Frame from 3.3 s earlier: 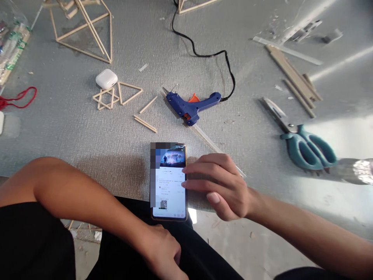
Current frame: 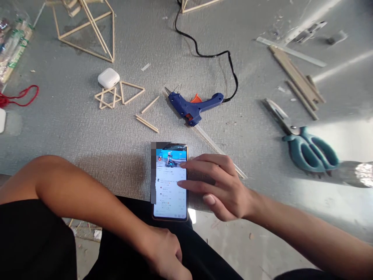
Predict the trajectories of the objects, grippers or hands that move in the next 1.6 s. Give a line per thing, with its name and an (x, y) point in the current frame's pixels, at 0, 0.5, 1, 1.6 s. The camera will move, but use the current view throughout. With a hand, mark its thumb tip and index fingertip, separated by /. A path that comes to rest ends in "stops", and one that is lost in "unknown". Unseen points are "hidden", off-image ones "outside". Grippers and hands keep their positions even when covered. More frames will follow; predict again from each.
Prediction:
right hand: (205, 194)/(182, 186) (200, 176)/(181, 167) (202, 178)/(181, 169) (206, 178)/(182, 168)

